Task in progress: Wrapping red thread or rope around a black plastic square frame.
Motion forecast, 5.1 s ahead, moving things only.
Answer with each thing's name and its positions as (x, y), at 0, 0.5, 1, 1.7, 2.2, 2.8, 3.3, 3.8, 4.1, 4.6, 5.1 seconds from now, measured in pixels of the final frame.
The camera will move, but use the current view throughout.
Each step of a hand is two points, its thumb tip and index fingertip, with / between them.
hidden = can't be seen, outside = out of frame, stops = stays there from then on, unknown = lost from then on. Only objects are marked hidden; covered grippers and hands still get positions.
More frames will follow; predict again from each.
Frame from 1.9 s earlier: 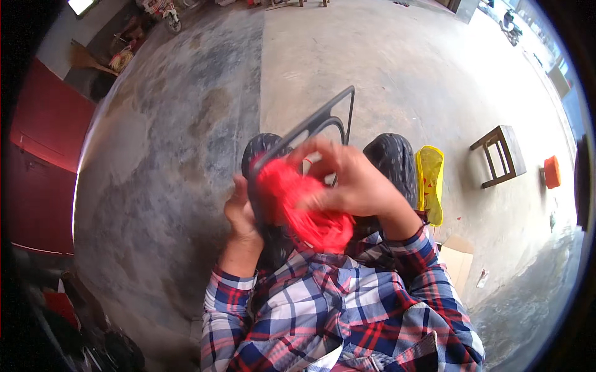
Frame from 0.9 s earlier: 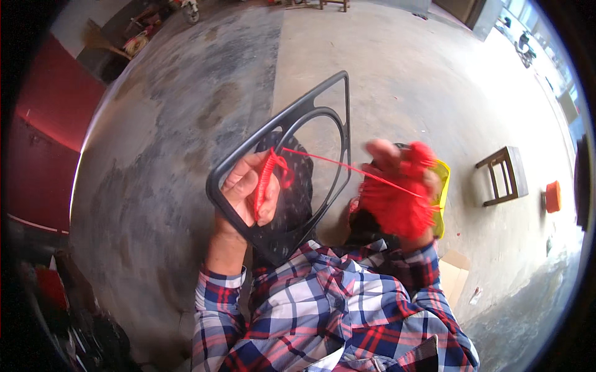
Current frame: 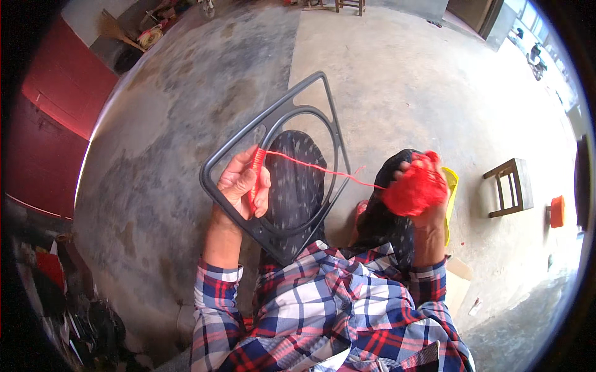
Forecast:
black plastic square frame: (291, 169) (337, 151) (367, 185) (304, 169) (322, 160) (368, 199) (374, 179) (346, 172) (308, 166) (301, 164) (333, 156)
bundle of red cord: (415, 188) (324, 185) (348, 177) (433, 224) (334, 214) (346, 219) (345, 170) (365, 187) (454, 202) (394, 172) (330, 185)
left hand: (249, 171)/(258, 144) (287, 177)/(318, 155) (306, 187)/(326, 175) (254, 170)/(263, 139) (249, 153)/(302, 148) (307, 188)/(331, 175) (283, 162)/(350, 165) (250, 169)/(328, 164) (263, 166)/(280, 139) (253, 166)/(275, 143) (309, 180)/(322, 159)
right hand: (437, 166)/(418, 157) (330, 170)/(343, 146) (377, 145)/(352, 140) (472, 188)/(438, 192) (354, 210)/(348, 152) (366, 175)/(333, 166) (361, 135)/(344, 131) (396, 158)/(370, 146) (473, 163)/(452, 158) (416, 165)/(402, 139) (344, 174)/(340, 161)

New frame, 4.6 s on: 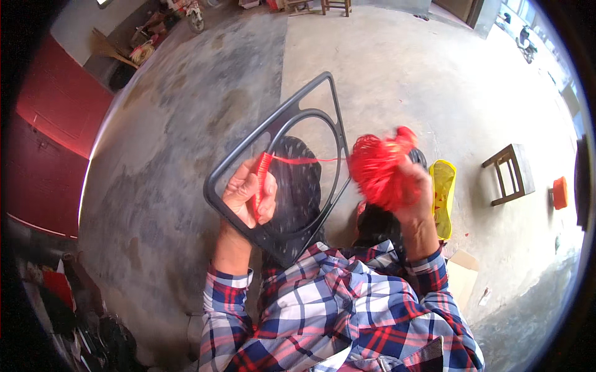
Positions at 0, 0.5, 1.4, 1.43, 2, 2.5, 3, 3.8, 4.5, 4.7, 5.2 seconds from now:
black plastic square frame: (291, 170) (321, 160) (309, 170) (307, 170) (312, 160) (325, 158) (350, 176) (322, 172) (296, 174) (299, 174) (320, 162)
bundle of red cord: (384, 170) (319, 188) (419, 194) (418, 198) (332, 211) (317, 185) (326, 190) (381, 189) (402, 193) (412, 190) (336, 216)
left hand: (244, 176)/(264, 152) (298, 185)/(311, 163) (267, 179)/(285, 151) (267, 178)/(283, 148) (248, 165)/(293, 147) (295, 182)/(310, 155) (287, 175)/(312, 164) (280, 193)/(303, 160) (262, 172)/(270, 140) (258, 171)/(271, 146) (245, 156)/(305, 148)
right hand: (405, 161)/(389, 136) (332, 177)/(328, 164) (457, 155)/(424, 145) (460, 158)/(424, 151) (345, 204)/(335, 160) (318, 171)/(326, 154) (349, 141)/(319, 135) (402, 150)/(384, 148) (433, 151)/(408, 157) (436, 155)/(414, 154) (338, 213)/(327, 157)

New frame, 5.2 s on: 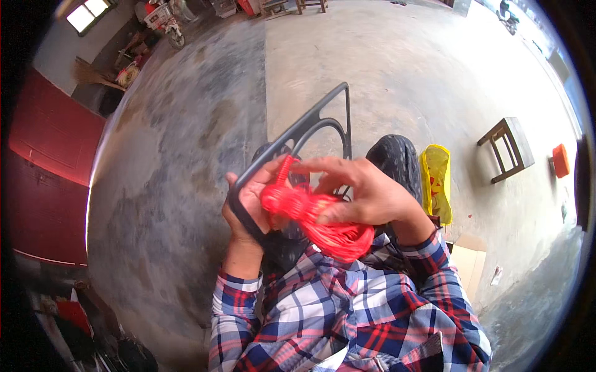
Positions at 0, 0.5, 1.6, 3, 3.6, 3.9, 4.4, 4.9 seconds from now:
black plastic square frame: (300, 167) (330, 178) (277, 183) (286, 186) (278, 184) (281, 184) (282, 172) (286, 159)
bundle of red cord: (319, 219) (307, 221) (331, 212) (326, 220) (353, 173) (370, 144) (301, 214) (286, 194)
left hand: (226, 172)/(285, 155) (264, 190)/(299, 170) (229, 180)/(261, 175) (234, 175)/(258, 193) (235, 197)/(245, 174) (241, 196)/(251, 173) (231, 180)/(263, 162) (259, 189)/(281, 164)
right hand: (320, 217)/(304, 163) (327, 170)/(303, 170) (349, 180)/(317, 177) (332, 192)/(312, 202) (383, 136)/(354, 135) (399, 111)/(377, 110) (304, 212)/(286, 170) (282, 175)/(288, 161)

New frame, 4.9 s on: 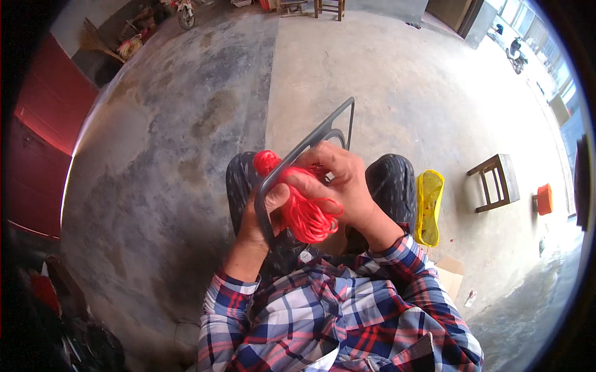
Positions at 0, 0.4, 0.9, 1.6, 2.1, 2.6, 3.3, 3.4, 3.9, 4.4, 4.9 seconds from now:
black plastic square frame: (303, 163) (338, 213) (296, 188) (275, 184) (309, 171) (341, 202) (278, 185) (276, 187) (286, 182) (309, 172) (318, 176)
bundle of red cord: (298, 197) (311, 233) (359, 198) (376, 168) (307, 208) (309, 216) (433, 213) (432, 214) (351, 194) (294, 219) (301, 219)
left hand: (275, 188)/(294, 167) (268, 203)/(287, 187) (238, 195)/(279, 177) (230, 185)/(247, 164) (268, 194)/(295, 170) (256, 192)/(313, 186) (235, 197)/(244, 167) (237, 195)/(243, 166) (239, 188)/(266, 168) (242, 183)/(294, 168) (265, 198)/(298, 176)
right hand: (297, 178)/(304, 165) (315, 180)/(283, 182) (395, 166)/(357, 161) (400, 160)/(383, 138) (312, 199)/(317, 184) (325, 163)/(294, 165) (458, 168)/(438, 167) (465, 173)/(442, 170) (367, 197)/(350, 158) (292, 223)/(304, 200) (335, 186)/(324, 181)

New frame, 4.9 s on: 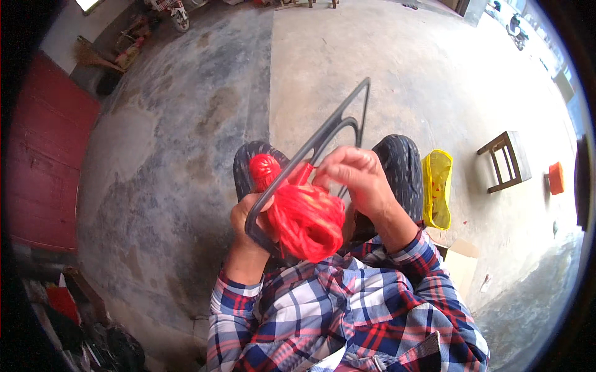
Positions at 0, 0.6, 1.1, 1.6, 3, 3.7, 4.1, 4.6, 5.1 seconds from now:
black plastic square frame: (315, 166) (333, 174) (307, 177) (271, 179) (322, 176) (283, 174) (314, 160) (346, 196) (306, 174)
bundle of red cord: (300, 212) (287, 168) (391, 184) (445, 195) (314, 157) (381, 170) (301, 194) (316, 201) (386, 189)
left hand: (258, 194)/(295, 167) (226, 173)/(306, 155) (217, 174)/(290, 164) (230, 188)/(233, 158) (220, 200)/(303, 176) (240, 185)/(256, 158) (243, 184)/(298, 157) (273, 191)/(288, 170) (269, 198)/(285, 158)
right hand: (332, 174)/(321, 170) (321, 130)/(308, 130) (406, 145)/(384, 147) (470, 161)/(444, 157) (348, 142)/(333, 133) (397, 146)/(381, 131) (305, 186)/(310, 146) (327, 153)/(295, 148) (427, 156)/(390, 157)

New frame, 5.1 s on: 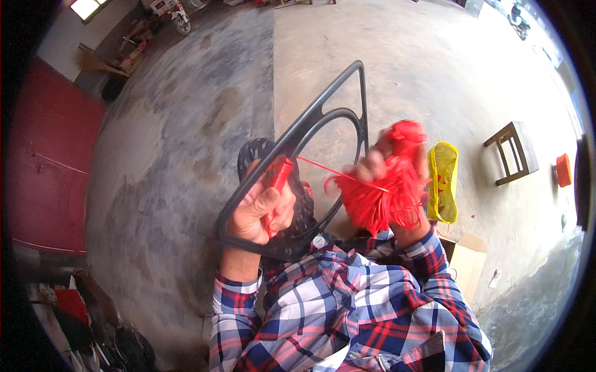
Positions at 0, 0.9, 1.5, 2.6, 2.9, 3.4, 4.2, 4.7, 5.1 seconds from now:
black plastic square frame: (305, 167) (312, 155) (350, 171) (302, 167) (298, 173) (295, 181) (296, 176) (295, 175) (299, 169)
bundle of red cord: (389, 181) (302, 184) (310, 153) (350, 217) (347, 213) (346, 218) (351, 217) (367, 193) (312, 206)
left hand: (268, 193)/(285, 153) (259, 170)/(293, 151) (246, 171)/(346, 178) (249, 172)/(267, 152) (228, 163)/(270, 167) (241, 165)/(262, 183) (242, 184)/(253, 163) (246, 178)/(263, 161) (236, 169)/(273, 157)
right hand: (430, 147)/(392, 148) (296, 185)/(310, 158) (342, 103)/(324, 104) (346, 186)/(324, 195) (339, 178)/(324, 189) (335, 188)/(323, 194) (343, 185)/(327, 193) (371, 153)/(351, 160) (329, 208)/(307, 164)

